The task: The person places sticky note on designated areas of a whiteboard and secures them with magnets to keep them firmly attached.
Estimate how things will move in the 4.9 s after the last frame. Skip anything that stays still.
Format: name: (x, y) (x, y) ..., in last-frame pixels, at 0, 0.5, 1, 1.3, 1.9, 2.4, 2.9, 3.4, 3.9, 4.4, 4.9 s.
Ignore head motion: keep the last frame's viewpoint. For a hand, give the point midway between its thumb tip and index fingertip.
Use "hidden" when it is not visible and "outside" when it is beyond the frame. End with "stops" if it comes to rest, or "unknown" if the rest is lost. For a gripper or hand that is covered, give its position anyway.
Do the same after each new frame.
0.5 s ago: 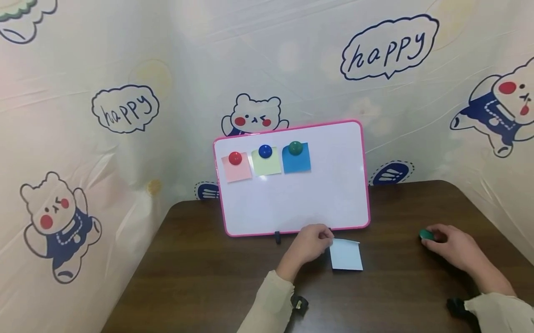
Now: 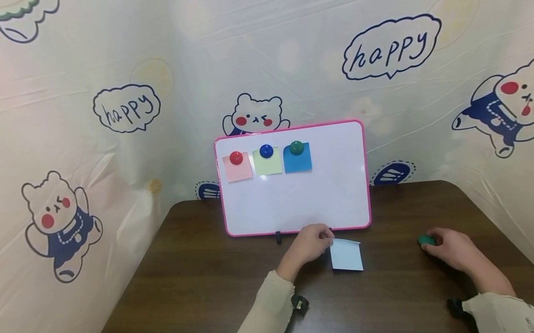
light blue sticky note: (346, 255) (347, 254) (347, 242) (345, 232) (344, 215) (342, 205) (339, 193) (337, 185) (336, 176) (336, 169) (335, 163)
left hand: (326, 242) (327, 240) (325, 228) (323, 218) (322, 202) (320, 192) (316, 181) (315, 172) (313, 163) (313, 156) (312, 150)

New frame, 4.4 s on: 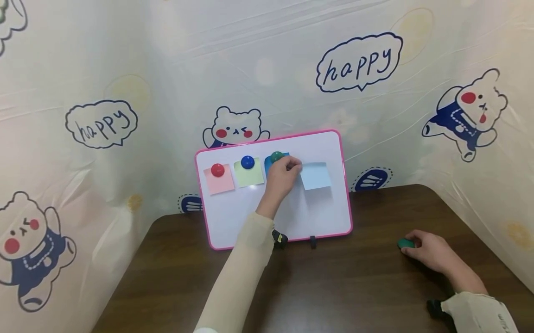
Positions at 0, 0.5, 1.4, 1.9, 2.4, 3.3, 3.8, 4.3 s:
light blue sticky note: (315, 177) (314, 171) (312, 165) stops
green round magnet: (406, 243) (406, 243) (406, 243) (406, 243) (405, 243) (377, 206) (353, 175) (332, 160)

